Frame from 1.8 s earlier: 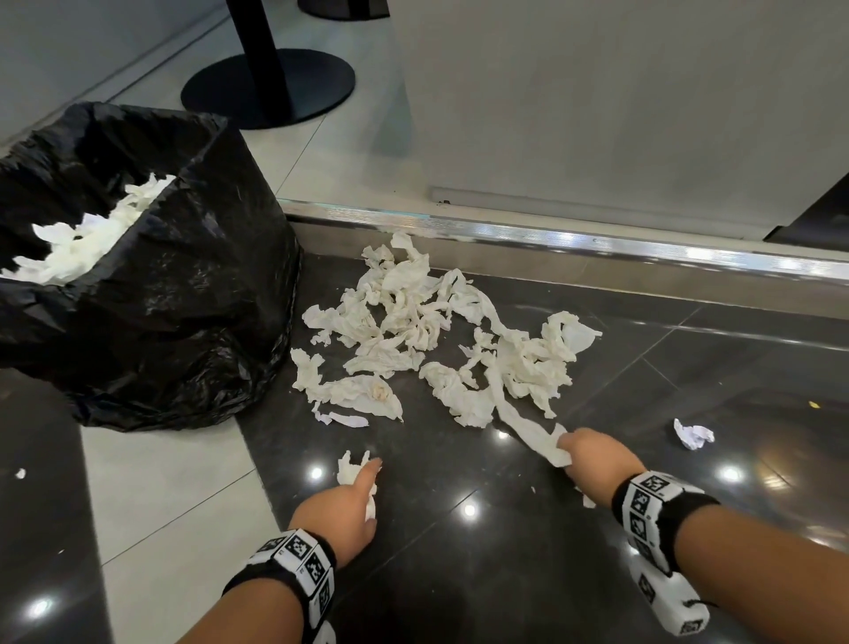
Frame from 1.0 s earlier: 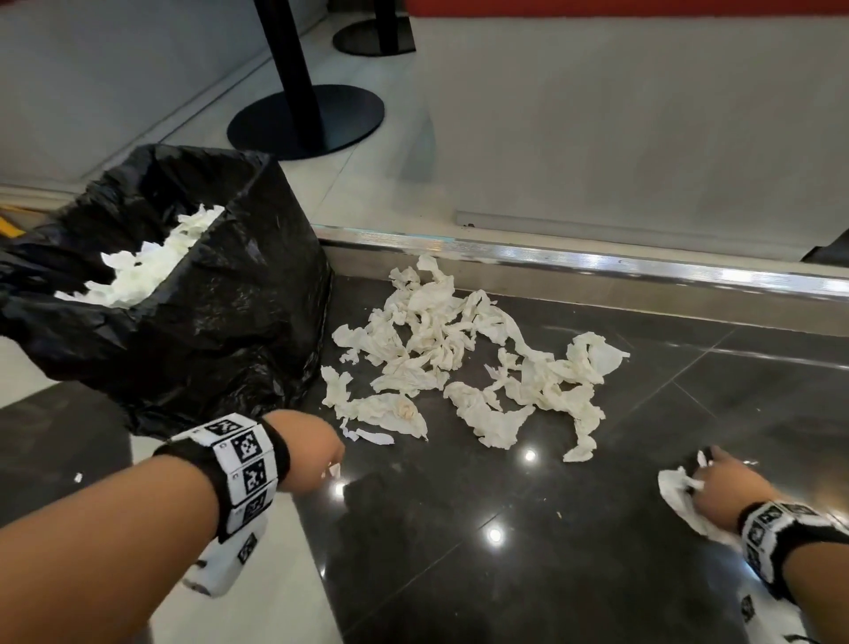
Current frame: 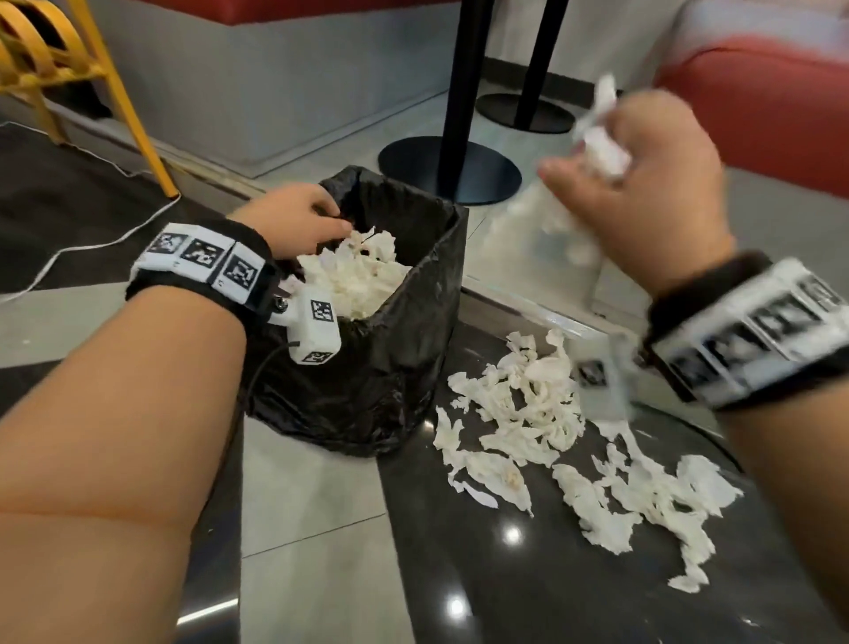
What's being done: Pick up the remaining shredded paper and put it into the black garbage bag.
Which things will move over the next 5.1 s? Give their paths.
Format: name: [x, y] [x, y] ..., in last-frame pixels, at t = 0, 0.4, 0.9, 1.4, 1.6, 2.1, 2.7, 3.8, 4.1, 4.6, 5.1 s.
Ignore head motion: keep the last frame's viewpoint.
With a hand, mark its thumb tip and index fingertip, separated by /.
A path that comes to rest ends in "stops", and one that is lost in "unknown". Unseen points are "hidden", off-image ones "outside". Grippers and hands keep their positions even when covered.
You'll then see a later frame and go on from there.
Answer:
stained white paper bunch: [495, 475] [495, 475] [495, 475] [495, 475] [510, 487] [476, 508] [456, 532] [480, 524] [489, 514] [502, 500] [494, 486]
bunch of torn white paper: [594, 511] [594, 511] [594, 511] [569, 507] [581, 526] [635, 600] [607, 564] [649, 533] outside [635, 467] [607, 451]
left hand: [353, 223]/[339, 220] [334, 208]/[332, 216] [442, 357]/[440, 354] [471, 449]/[464, 452] [503, 488]/[520, 460] [511, 547]/[510, 548] [513, 595]/[497, 535] [496, 517]/[499, 513] [492, 483]/[517, 453] [518, 507]/[502, 499] [501, 476]/[495, 470]
right hand: [551, 161]/[592, 171] [392, 236]/[415, 209] [667, 521]/[634, 509] [596, 532]/[560, 506] [597, 538]/[573, 528] [641, 612]/[632, 601] [627, 567]/[601, 548] [666, 541]/[636, 510] outside/[638, 632] [649, 488]/[641, 445] [614, 462]/[625, 445]

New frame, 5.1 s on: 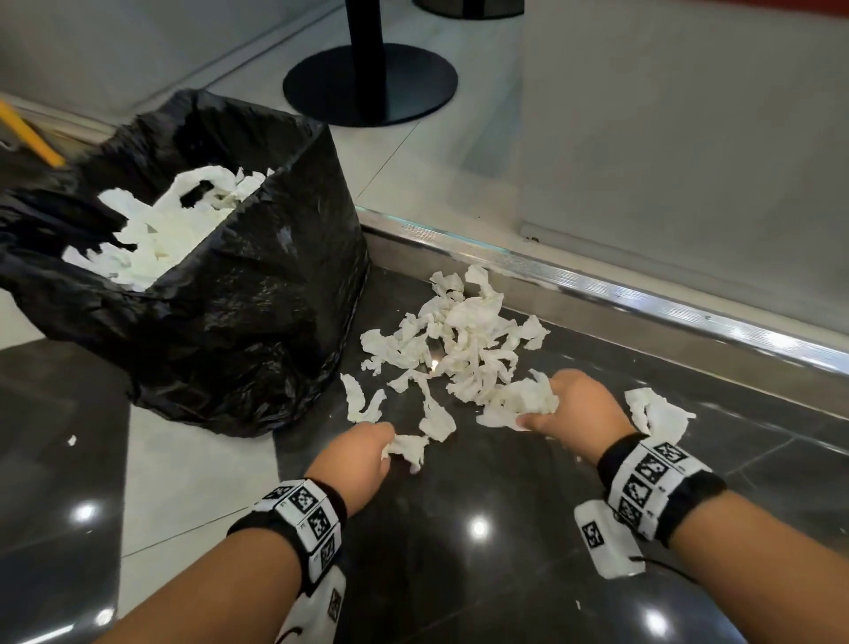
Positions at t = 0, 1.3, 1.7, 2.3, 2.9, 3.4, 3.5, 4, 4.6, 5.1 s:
stained white paper bunch: [405, 450] [407, 448] [384, 519] [146, 74] hidden hidden hidden hidden hidden hidden
bunch of torn white paper: [520, 402] [527, 462] [501, 423] [473, 350] [160, 78] [160, 194] [160, 194] hidden hidden hidden
wide crumpled paper piece: [658, 416] [580, 497] [536, 396] [502, 408] hidden hidden hidden hidden hidden hidden
handful of white paper shreds: hidden hidden hidden hidden hidden [416, 393] [416, 393] [420, 381] [459, 366] [473, 411]
left hand: [391, 445]/[389, 438] [376, 473]/[404, 432] [377, 516]/[375, 506] [178, 76]/[173, 91] [8, 222]/outside [186, 278]/[183, 287] [203, 315]/[197, 325] [324, 392]/[329, 392] [372, 437]/[365, 429] [373, 389]/[403, 344]
right hand: [520, 416]/[541, 393] [530, 466]/[535, 456] [500, 444]/[480, 402] [469, 368]/[456, 351] [126, 162]/[188, 102] [441, 328]/[442, 328] [469, 366]/[467, 360] [437, 405]/[431, 390] [458, 379]/[482, 369] [492, 446]/[484, 436]

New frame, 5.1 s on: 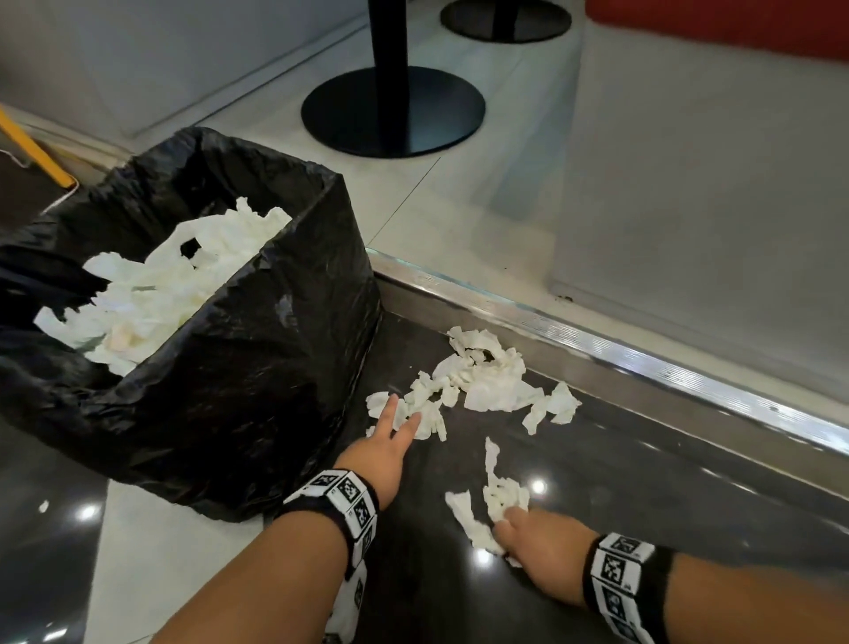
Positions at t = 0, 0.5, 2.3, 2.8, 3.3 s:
handful of white paper shreds: [494, 507] [489, 526] hidden hidden hidden
small clump of paper shreds: [398, 413] [377, 514] hidden hidden hidden
crumpled white paper clump: [497, 384] [497, 384] [479, 375] hidden hidden
left hand: [379, 465]/[415, 412] [383, 521]/[369, 524] [401, 401]/[398, 368] unknown
right hand: [513, 549]/[504, 532] [508, 566]/[509, 546] [478, 428]/[476, 388] unknown

